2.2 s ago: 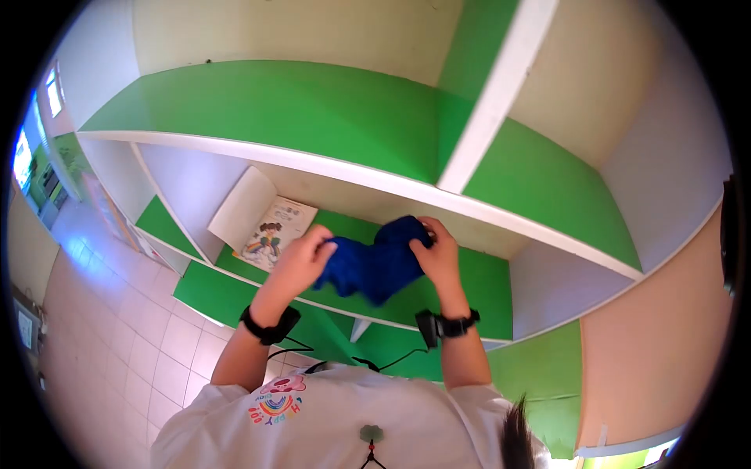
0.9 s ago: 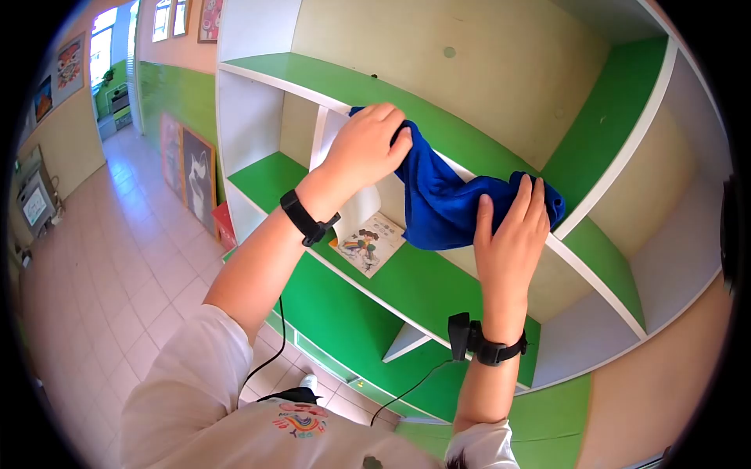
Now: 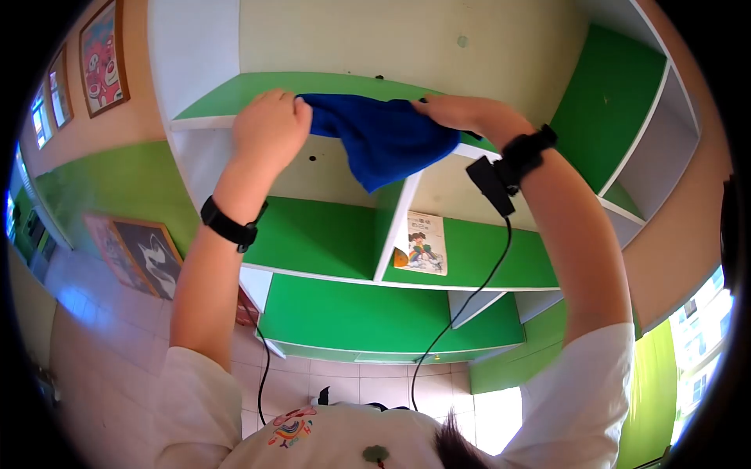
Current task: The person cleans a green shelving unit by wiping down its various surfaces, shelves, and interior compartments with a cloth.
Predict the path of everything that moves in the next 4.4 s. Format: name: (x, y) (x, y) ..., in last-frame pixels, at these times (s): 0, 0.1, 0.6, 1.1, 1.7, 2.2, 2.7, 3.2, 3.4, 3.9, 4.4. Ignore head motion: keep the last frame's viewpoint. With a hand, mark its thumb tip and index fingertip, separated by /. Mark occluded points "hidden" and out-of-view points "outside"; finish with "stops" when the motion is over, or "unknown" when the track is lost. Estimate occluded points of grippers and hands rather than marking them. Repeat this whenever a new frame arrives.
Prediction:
blue cleaning cloth: (378, 135) (329, 130) (240, 138) (447, 139) (510, 160) (261, 122) (321, 139) (388, 165) (413, 167) (298, 235) (189, 202)
left hand: (297, 98)/(291, 105) (246, 100)/(245, 103) (201, 98)/(198, 110) (422, 115)/(400, 109) (475, 150)/(455, 148) (222, 101)/(214, 110) (303, 101)/(298, 100) (365, 131)/(350, 109) (400, 143)/(406, 117) (245, 212)/(251, 181) (129, 209)/(135, 202)
right hand: (407, 101)/(410, 114) (355, 98)/(360, 111) (254, 102)/(267, 100) (474, 115)/(479, 110) (502, 127)/(500, 129) (271, 99)/(279, 104) (346, 142)/(335, 104) (438, 154)/(443, 121) (439, 153)/(441, 120) (327, 255)/(326, 231) (228, 180)/(242, 159)

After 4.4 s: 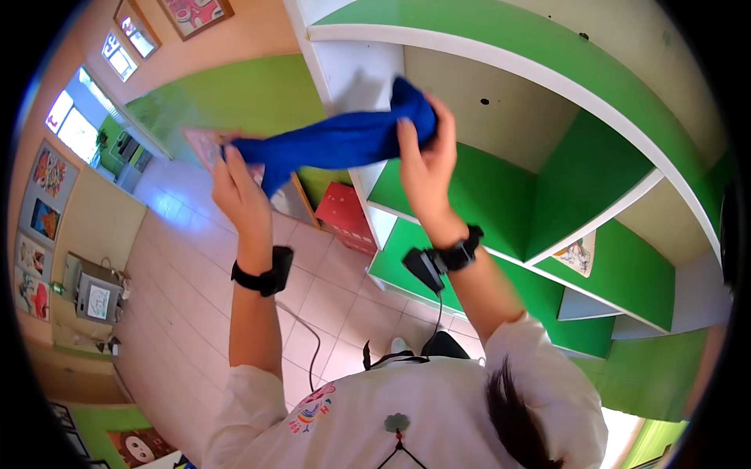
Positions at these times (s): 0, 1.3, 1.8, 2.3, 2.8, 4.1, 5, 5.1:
blue cleaning cloth: (334, 141) (333, 116) (342, 138) (352, 158) (351, 119) (346, 144) (356, 147) (358, 129)
left hand: (237, 146)/(246, 134) (317, 106)/(326, 87) (330, 126)/(337, 108) (331, 156)/(347, 149) (323, 96)/(338, 90) (322, 136)/(340, 125) (317, 143)/(325, 128) (317, 137)/(324, 121)
right hand: (400, 120)/(421, 95) (342, 134)/(335, 90) (349, 159)/(344, 111) (343, 162)/(359, 127) (376, 78)/(389, 63) (361, 101)/(375, 79) (377, 88)/(391, 78) (371, 58)/(380, 39)

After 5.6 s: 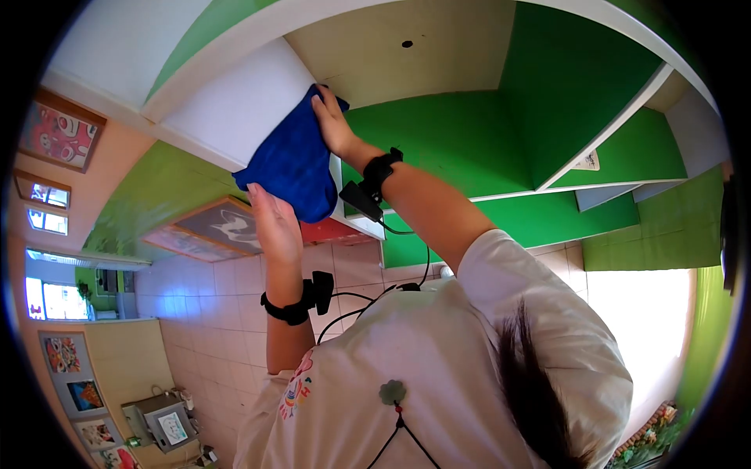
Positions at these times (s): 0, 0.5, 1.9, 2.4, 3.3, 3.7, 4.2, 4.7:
blue cleaning cloth: (293, 162) (324, 213) (365, 208) (554, 111) (606, 106) (602, 118) (568, 133) (577, 131)
left hand: (245, 186)/(252, 157) (320, 193)/(325, 178) (299, 221)/(300, 211) (440, 52)/(455, 59) (594, 63)/(571, 16) (603, 107)/(589, 55) (570, 127)/(543, 82) (576, 109)/(551, 64)
right hand: (313, 97)/(316, 84) (326, 178)/(332, 163) (399, 168)/(397, 146) (670, 147)/(678, 149) (626, 101)/(601, 74) (626, 141)/(612, 111) (577, 162)/(594, 137) (578, 154)/(615, 129)

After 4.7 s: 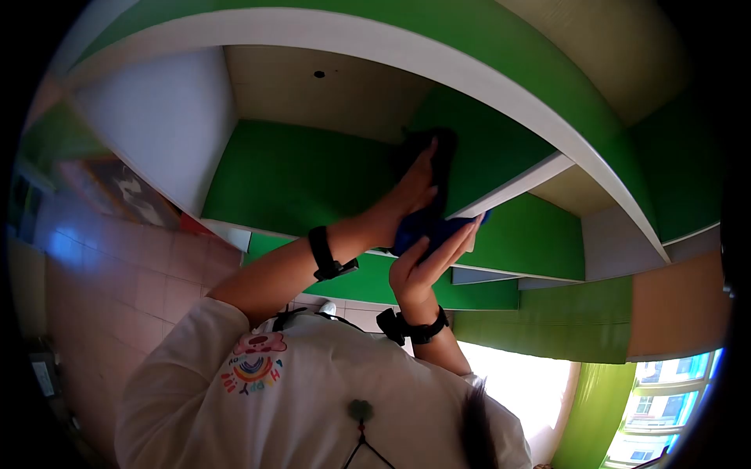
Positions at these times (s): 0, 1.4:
left hand: (441, 189)/(438, 137) (431, 192)/(437, 153)

